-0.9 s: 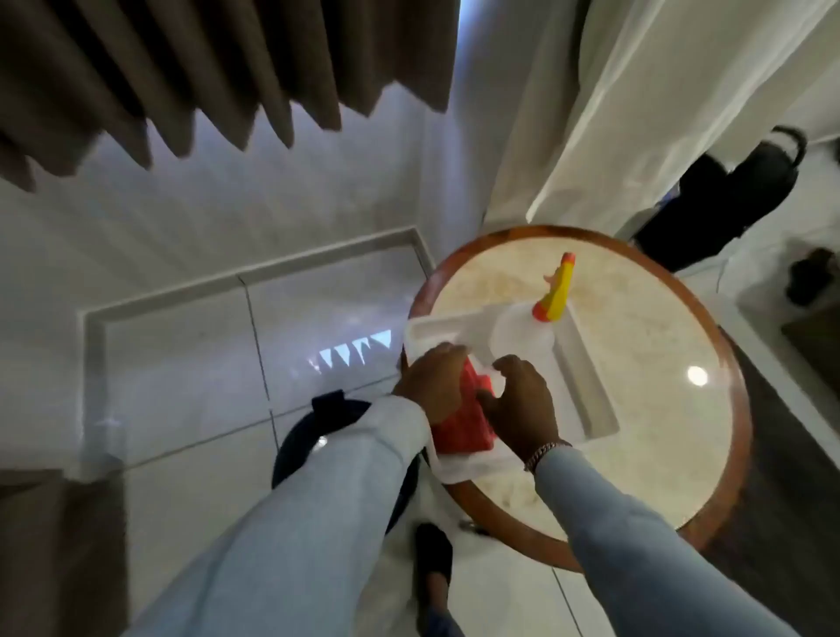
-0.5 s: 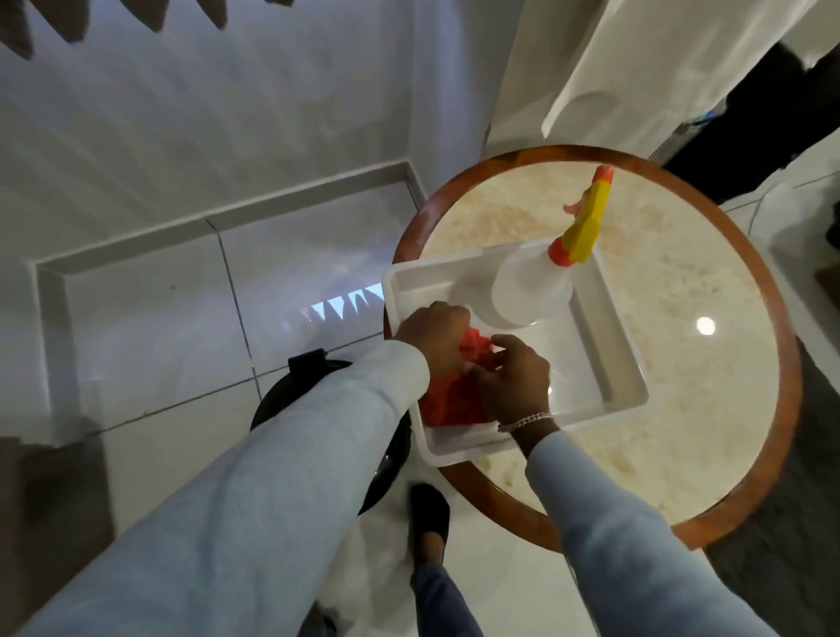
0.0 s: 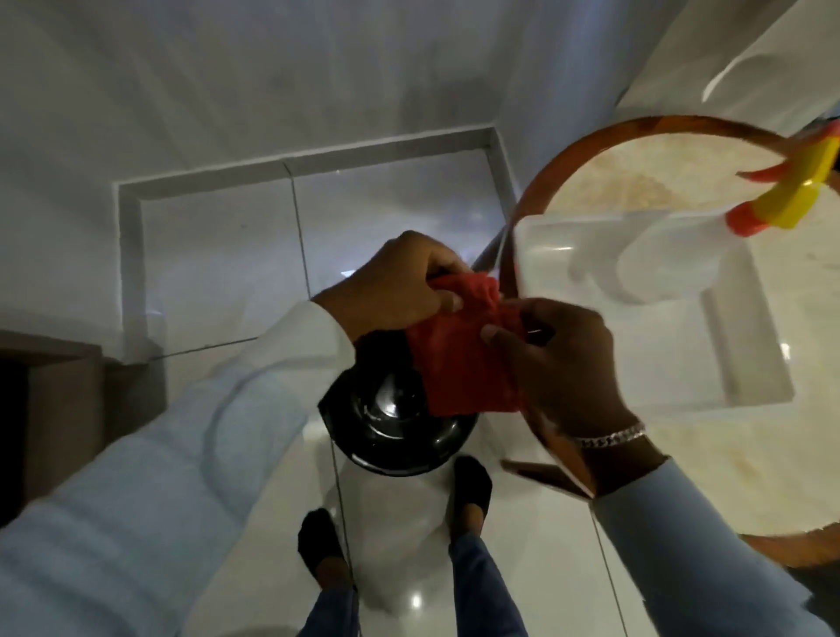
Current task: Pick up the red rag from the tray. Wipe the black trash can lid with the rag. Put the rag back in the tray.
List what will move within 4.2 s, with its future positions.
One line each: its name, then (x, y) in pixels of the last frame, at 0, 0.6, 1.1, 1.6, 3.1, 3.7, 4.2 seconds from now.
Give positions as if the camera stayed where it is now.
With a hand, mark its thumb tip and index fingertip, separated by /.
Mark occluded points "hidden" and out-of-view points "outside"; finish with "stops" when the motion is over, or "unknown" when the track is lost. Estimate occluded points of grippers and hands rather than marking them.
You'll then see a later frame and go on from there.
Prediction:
red rag: (466, 344) (404, 381) (381, 372) (406, 388) (398, 403) (424, 376) (398, 393)
left hand: (461, 301)/(473, 284) (368, 453)/(343, 365) (369, 452)/(343, 363) (367, 453)/(347, 366) (368, 452)/(351, 366) (379, 446)/(375, 356) (392, 368)/(420, 375)
right hand: (486, 329)/(492, 314) (405, 376)/(430, 344) (371, 377)/(366, 359) (391, 398)/(399, 373) (382, 427)/(378, 402) (413, 388)/(414, 369) (399, 396)/(403, 358)

